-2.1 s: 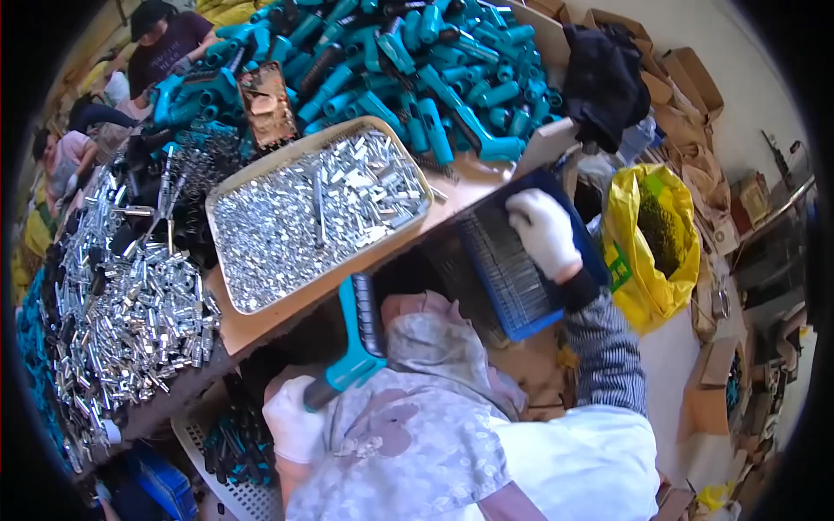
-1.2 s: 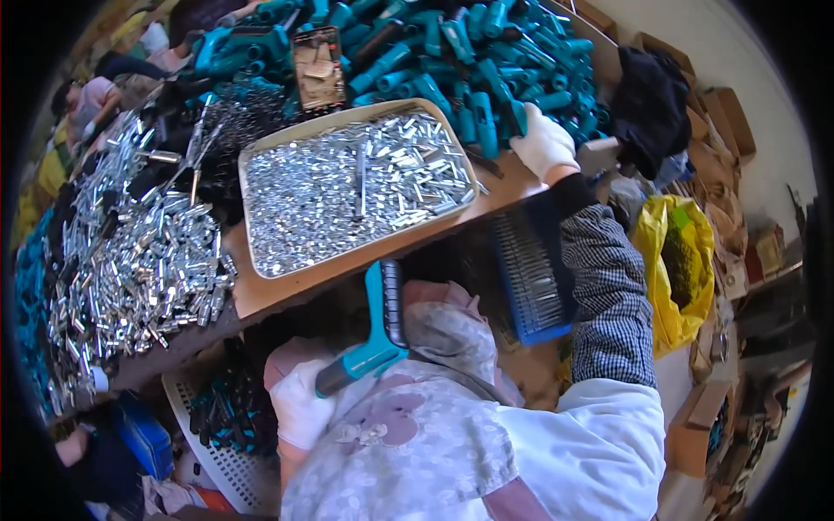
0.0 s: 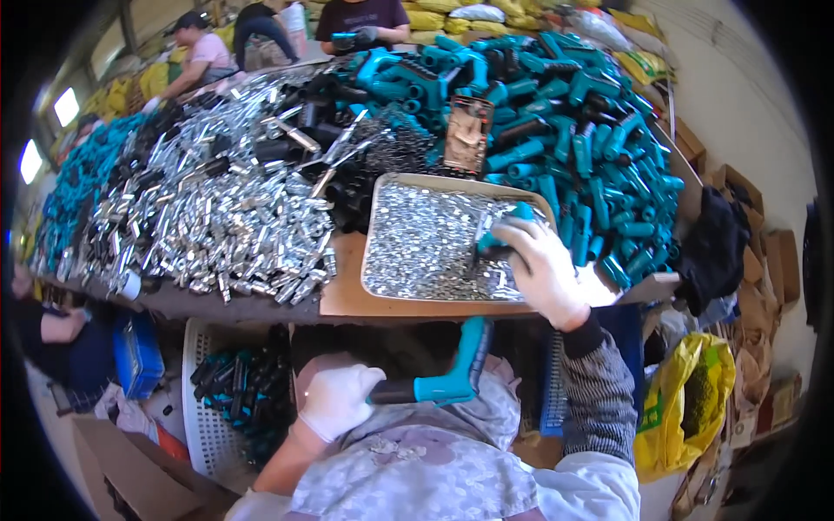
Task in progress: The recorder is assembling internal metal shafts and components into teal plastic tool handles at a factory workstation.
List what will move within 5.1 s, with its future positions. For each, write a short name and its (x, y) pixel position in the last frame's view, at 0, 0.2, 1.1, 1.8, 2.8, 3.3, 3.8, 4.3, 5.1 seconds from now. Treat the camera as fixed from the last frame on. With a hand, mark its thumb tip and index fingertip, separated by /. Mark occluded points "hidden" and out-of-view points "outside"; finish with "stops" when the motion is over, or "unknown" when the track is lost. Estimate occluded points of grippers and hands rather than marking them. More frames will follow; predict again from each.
teal pistol-shaped handle with black grip: (456, 378) (412, 380) (392, 384) (450, 383) (466, 385) (459, 386) (446, 390) (457, 377) (481, 385)
chrome hose connector: hidden hidden (304, 284) (350, 361) (347, 376) (365, 371) (356, 377) (351, 382) (347, 356)
left hand: (376, 393)/(379, 381) (387, 392)/(388, 380) (308, 297)/(307, 286) (340, 349)/(344, 352) (355, 378)/(352, 366) (299, 344)/(350, 255) unknown
right hand: (516, 254)/(500, 230) (422, 393)/(414, 348) (387, 402)/(367, 365) (384, 386)/(378, 355) (392, 392)/(389, 374) (400, 394)/(393, 372) (394, 403)/(385, 385) (397, 400)/(388, 395) (401, 394)/(403, 357)

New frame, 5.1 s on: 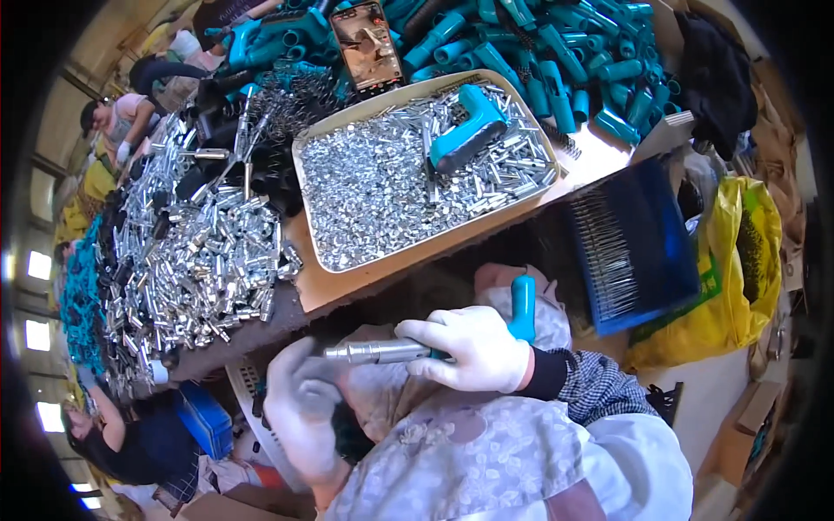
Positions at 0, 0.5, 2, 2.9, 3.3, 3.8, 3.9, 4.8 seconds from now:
teal pistol-shaped handle with black grip: (506, 328) (509, 340) (489, 343) (516, 325) (424, 379) (408, 327) (414, 336) (431, 330)
chrome hose connector: (344, 353) (370, 395) (386, 374) (378, 371) (486, 269) hidden hidden hidden
left hand: (313, 386)/(302, 341) (381, 425)/(396, 409) (396, 395)/(400, 375) (401, 383)/(385, 362) (422, 399)/(396, 322) (409, 355)/(390, 337) (420, 346)/(405, 332) (430, 332)/(418, 319)
right hand: (419, 370)/(404, 329) (440, 400)/(417, 371) (437, 383)/(425, 355) (422, 385)/(414, 354) (458, 334)/(418, 326) (424, 256)/(417, 261) (422, 252)/(417, 254) (411, 248)/(410, 248)

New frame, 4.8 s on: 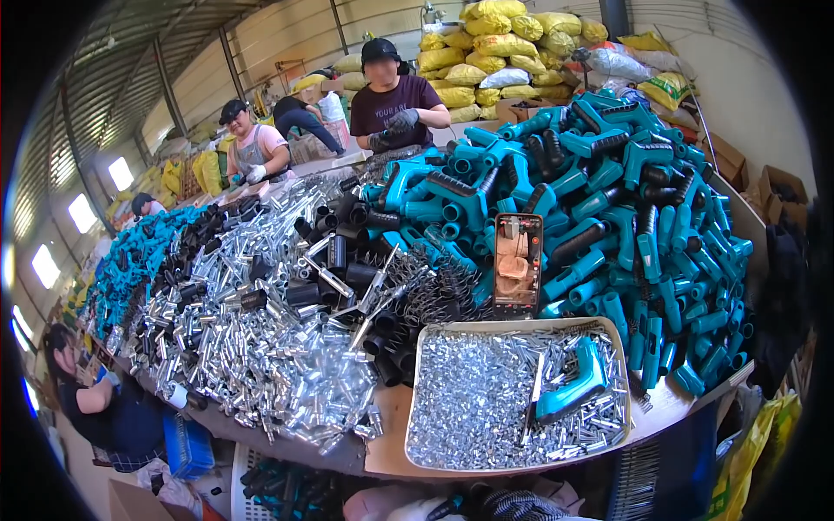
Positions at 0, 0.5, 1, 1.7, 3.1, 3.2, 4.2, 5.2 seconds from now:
teal pistol-shaped handle with black grip: (453, 501) (458, 494) hidden hidden (265, 489) (257, 486) hidden hidden
left hand: (455, 507)/(449, 492) (459, 503)/(452, 487) (461, 500)/(456, 487) (465, 493)/(460, 484) (268, 514)/(249, 490) (261, 510)/(243, 487) (336, 490)/(342, 459) (344, 349)/(333, 343)
right hand: (466, 425)/(464, 423) (459, 431)/(460, 428) (457, 468)/(458, 467) (450, 461)/(450, 454) (490, 485)/(483, 482) (486, 488)/(478, 485) (451, 456)/(442, 442) (462, 431)/(457, 423)

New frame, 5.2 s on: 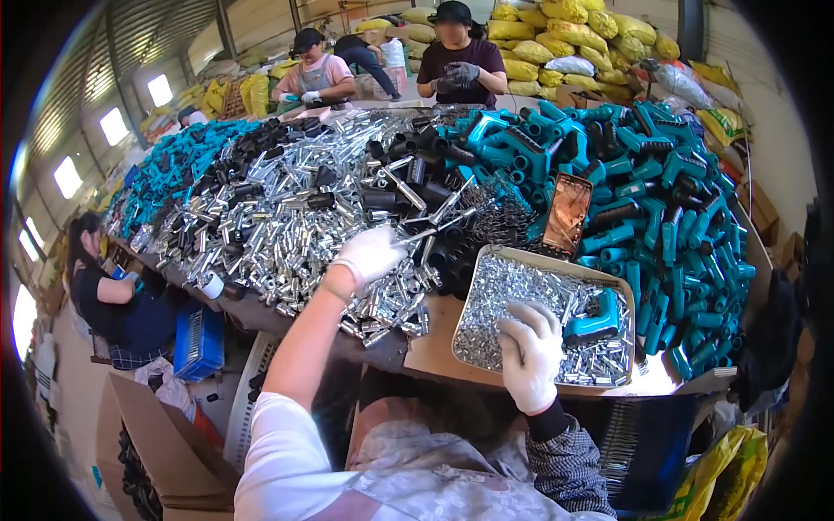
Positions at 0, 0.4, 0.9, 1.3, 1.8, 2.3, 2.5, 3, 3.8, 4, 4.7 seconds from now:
chrome valve shaft: (401, 242) (345, 197) (437, 373) (441, 405) (447, 413) (386, 380) (368, 356) (428, 209) (433, 381) (411, 369) (474, 430)
black coil spring: hidden hidden hidden hidden hidden hidden hidden hidden (458, 393) (463, 405) (500, 433)
left hand: (405, 256)/(392, 250) (352, 207)/(335, 204) (435, 371)/(424, 358) (447, 414)/(457, 384) (456, 427)/(473, 421) (383, 360)/(382, 327) (381, 354)/(379, 343) (442, 217)/(431, 210) (444, 390)/(439, 379) (424, 367)/(426, 349) (454, 438)/(468, 416)
right hand: (504, 336)/(504, 325) (505, 337)/(507, 323) (453, 404)/(463, 370) (453, 437)/(455, 416) (479, 437)/(457, 436) (466, 422)/(450, 428) (465, 419)/(449, 425) (465, 421)/(450, 424) (489, 412)/(467, 398) (484, 420)/(473, 405) (501, 435)/(489, 421)

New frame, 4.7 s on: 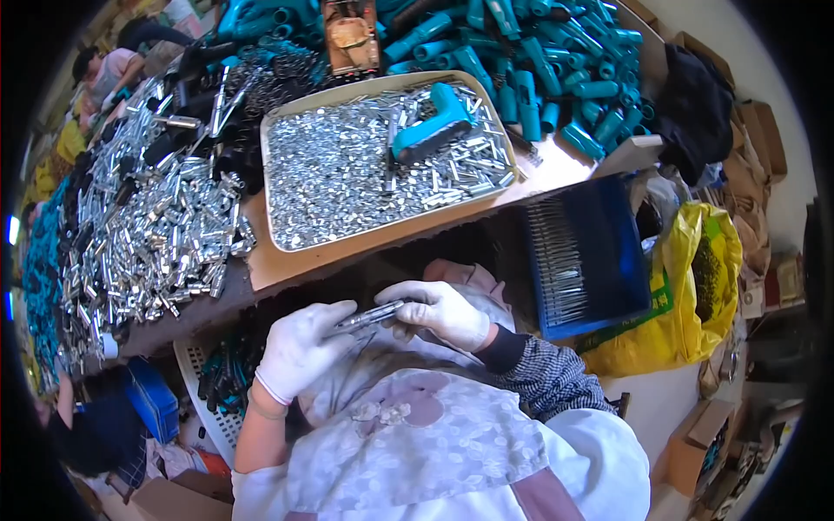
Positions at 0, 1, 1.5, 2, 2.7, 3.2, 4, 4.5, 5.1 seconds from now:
chrome valve shaft: (366, 318) (371, 332) (395, 323) (383, 326) (323, 311) (326, 326) (362, 354) (363, 342) (368, 346)
thin metal needle rod: hidden hidden hidden (556, 228) (376, 322) (393, 301) (398, 329) (390, 316) hidden
left hand: (350, 338)/(350, 305) (372, 343)/(367, 331) (395, 336)/(391, 322) (389, 343)/(385, 325) (333, 335)/(316, 312) (334, 345)/(317, 319) (370, 372)/(359, 347) (369, 358)/(357, 336) (361, 360)/(362, 342)
right hand: (398, 307)/(380, 297) (537, 200)/(534, 197) (531, 209)/(530, 200) (546, 229)/(546, 232) (378, 334)/(367, 318) (412, 302)/(409, 295) (393, 343)/(393, 319) (407, 340)/(395, 316) (414, 347)/(389, 327)

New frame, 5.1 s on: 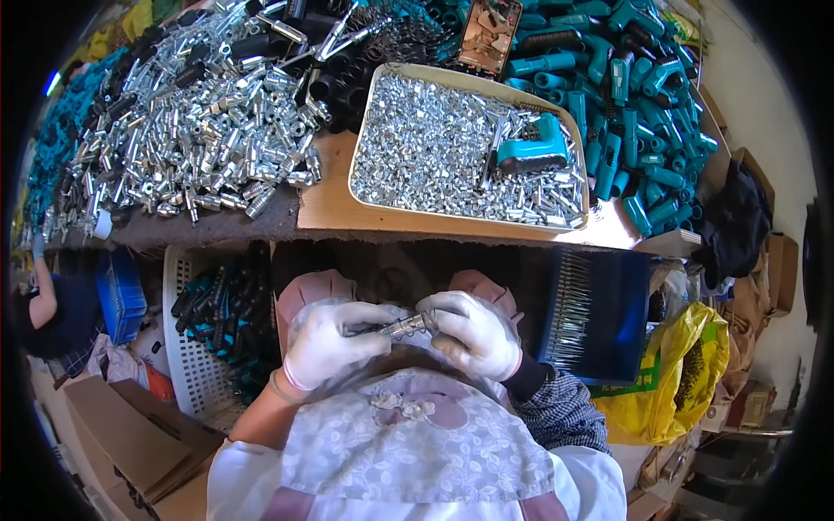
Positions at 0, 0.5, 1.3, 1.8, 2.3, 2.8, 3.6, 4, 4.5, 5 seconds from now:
chrome valve shaft: (397, 328) (398, 298) (387, 302) (385, 304) (402, 316) (398, 320) (392, 331) (393, 337) (397, 323) (394, 319)
left hand: (389, 340)/(393, 323) (397, 320)/(396, 296) (372, 321)/(390, 292) (377, 323)/(390, 290) (377, 337)/(397, 300) (377, 341)/(398, 314) (380, 347)/(394, 315) (371, 343)/(401, 332) (386, 341)/(387, 317) (395, 332)/(389, 313)
right hand: (439, 345)/(425, 318) (446, 271)/(410, 260) (427, 282)/(399, 270) (429, 278)/(400, 266) (450, 299)/(417, 276) (442, 300)/(405, 279) (424, 291)/(414, 295) (423, 296)/(408, 296) (425, 292)/(417, 293) (433, 286)/(422, 287)

